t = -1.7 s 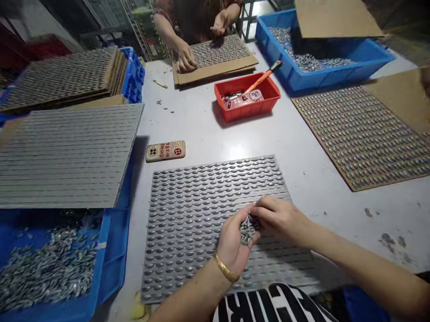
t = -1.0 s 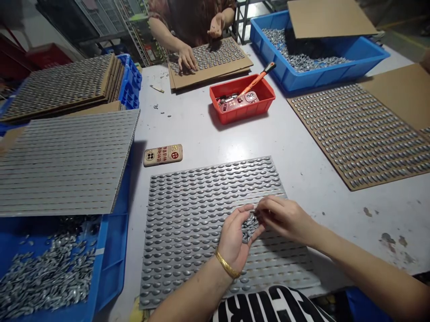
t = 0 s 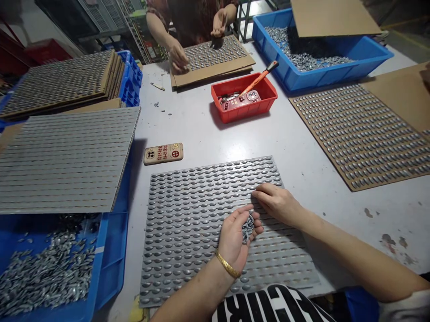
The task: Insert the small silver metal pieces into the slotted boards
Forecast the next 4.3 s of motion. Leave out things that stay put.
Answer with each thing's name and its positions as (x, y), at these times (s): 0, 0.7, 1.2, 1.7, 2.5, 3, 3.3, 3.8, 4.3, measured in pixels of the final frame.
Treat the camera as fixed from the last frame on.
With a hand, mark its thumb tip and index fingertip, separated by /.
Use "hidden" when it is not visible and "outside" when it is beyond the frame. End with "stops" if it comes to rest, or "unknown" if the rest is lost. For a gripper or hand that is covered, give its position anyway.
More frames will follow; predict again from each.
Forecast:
handful of small silver metal pieces: (248, 228) (252, 224) (255, 226) (254, 227) (263, 225) (265, 228) (264, 228) stops
small silver metal piece: hidden hidden hidden hidden hidden (269, 205) (268, 191) (272, 191) hidden
left hand: (250, 212)/(251, 207) (254, 210)/(257, 206) (258, 211)/(258, 209) (258, 210)/(259, 206) (267, 210)/(272, 208) (273, 213)/(273, 206) (268, 209)/(268, 211) (266, 209)/(264, 208) (272, 209)/(266, 210)
right hand: (261, 197)/(253, 198) (270, 201)/(265, 198) (271, 196)/(261, 195) (271, 203)/(262, 199) (277, 215)/(265, 209) (281, 208)/(270, 205) (281, 194)/(270, 192) (280, 197)/(270, 193) (278, 213)/(272, 213)

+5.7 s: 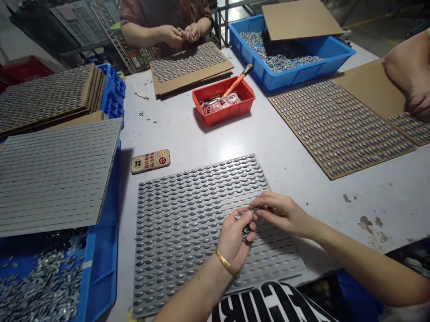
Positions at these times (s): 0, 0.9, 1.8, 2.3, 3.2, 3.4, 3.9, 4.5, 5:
handful of small silver metal pieces: (246, 231) (224, 233) (211, 235) (207, 220) (214, 227) (218, 232) (224, 234) (225, 227) (235, 231)
small silver metal piece: (253, 208) (246, 206) (224, 203) hidden hidden hidden hidden hidden hidden
small silver metal piece: hidden hidden hidden (223, 234) (235, 202) (231, 203) (231, 200) hidden hidden
small silver metal piece: hidden hidden hidden hidden hidden hidden hidden (240, 217) (241, 196)
left hand: (254, 213)/(250, 211) (222, 214)/(227, 218) (210, 218)/(215, 222) (203, 206)/(206, 208) (211, 214)/(214, 212) (217, 216)/(221, 213) (228, 221)/(227, 216) (237, 217)/(236, 215) (232, 215)/(234, 219)
right hand: (261, 210)/(252, 207) (250, 209)/(246, 203) (232, 205)/(229, 209) (230, 235)/(224, 234) (243, 203)/(240, 204) (238, 202)/(232, 203) (240, 202)/(233, 204) (247, 216)/(241, 220) (249, 200)/(243, 201)

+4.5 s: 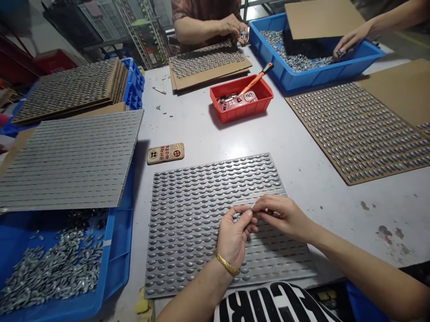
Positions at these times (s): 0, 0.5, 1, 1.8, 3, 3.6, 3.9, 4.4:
handful of small silver metal pieces: (239, 219) (248, 224) (249, 226) (255, 217) (255, 219) (266, 224) stops
small silver metal piece: (254, 211) (253, 193) hidden hidden hidden hidden hidden hidden
small silver metal piece: hidden hidden hidden hidden (266, 209) (271, 205) (270, 192) (269, 189)
left hand: (251, 210)/(249, 209) (246, 209)/(247, 213) (251, 209)/(255, 207) (257, 203)/(257, 201) (263, 205)/(259, 209) (269, 204)/(272, 207) (264, 210)/(264, 207) (262, 209)/(265, 207)
right hand: (262, 211)/(255, 214) (262, 196)/(255, 197) (264, 203)/(257, 202) (274, 201)/(266, 201) (271, 211)/(267, 213) (281, 209)/(272, 204) (280, 193)/(271, 193) (279, 192)/(271, 192)

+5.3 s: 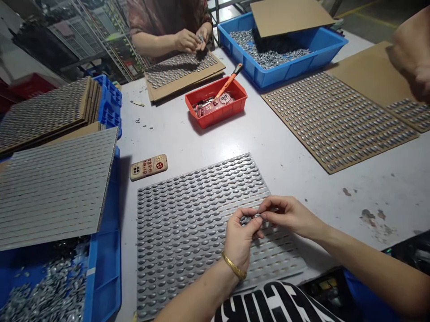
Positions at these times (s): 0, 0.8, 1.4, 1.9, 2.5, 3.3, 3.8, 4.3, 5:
handful of small silver metal pieces: (247, 222) (251, 227) (233, 236) (199, 255) (206, 254) (211, 251) hidden hidden (235, 248)
small silver metal piece: (259, 214) (261, 187) hidden hidden hidden hidden hidden hidden hidden
small silver metal piece: hidden hidden (240, 220) (232, 215) (221, 209) (221, 205) hidden hidden hidden
left hand: (262, 217)/(257, 213) (252, 215)/(254, 213) (242, 221)/(238, 222) (198, 238)/(203, 230) (205, 236)/(211, 234) (211, 237)/(214, 233) unknown
right hand: (262, 214)/(261, 215) (270, 190)/(261, 192) (251, 227)/(243, 225) (235, 216)/(233, 215) (225, 211)/(222, 212) (228, 206)/(224, 207) (220, 219)/(217, 213) (240, 229)/(234, 227) (242, 210)/(236, 209)

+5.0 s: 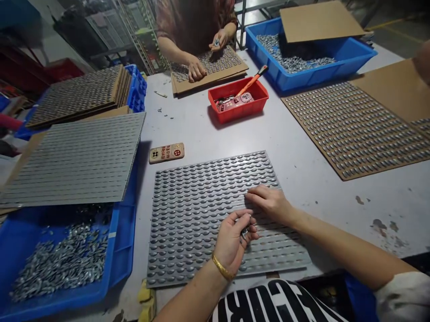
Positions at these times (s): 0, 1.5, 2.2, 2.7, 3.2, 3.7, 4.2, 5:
handful of small silver metal pieces: (245, 231) (245, 219) (244, 221) (244, 220) (248, 214) (257, 219) (255, 219) (263, 224)
small silver metal piece: hidden (254, 203) (251, 193) hidden hidden hidden hidden hidden
small silver metal piece: hidden hidden hidden (256, 205) (262, 204) (263, 193) (260, 191) hidden
left hand: (250, 215)/(250, 213) (251, 207)/(251, 207) (242, 209)/(248, 205) (251, 206)/(252, 210) (258, 207)/(255, 208) (256, 210)/(257, 205) (257, 206)/(256, 205) (269, 211)/(270, 206)
right hand: (254, 200)/(247, 199) (262, 206)/(257, 203) (261, 199)/(250, 196) (264, 208)/(257, 204) (268, 209)/(261, 205) (270, 196)/(262, 194) (269, 195)/(260, 194) (273, 213)/(264, 212)

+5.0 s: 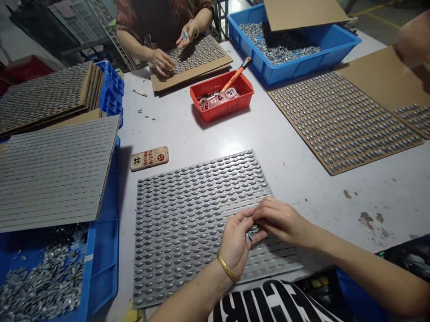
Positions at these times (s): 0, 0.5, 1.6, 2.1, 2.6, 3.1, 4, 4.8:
handful of small silver metal pieces: (252, 233) (249, 223) (250, 219) (258, 224) (252, 230) (240, 235) (211, 243) (215, 247)
small silver metal piece: hidden hidden (263, 212) (268, 194) (266, 189) hidden hidden hidden
small silver metal piece: hidden hidden hidden hidden hidden (246, 217) (226, 242) (223, 211)
left hand: (257, 218)/(258, 213) (251, 210)/(253, 206) (261, 211)/(257, 212) (260, 212)/(261, 207) (252, 212)/(254, 211) (242, 219)/(241, 220) (225, 234)/(219, 241) (213, 229)/(216, 229)
right hand: (262, 220)/(252, 220) (268, 201)/(259, 200) (270, 216)/(264, 210) (277, 204)/(268, 199) (278, 196)/(265, 193) (259, 221)/(248, 219) (228, 246)/(225, 249) (232, 215)/(225, 214)

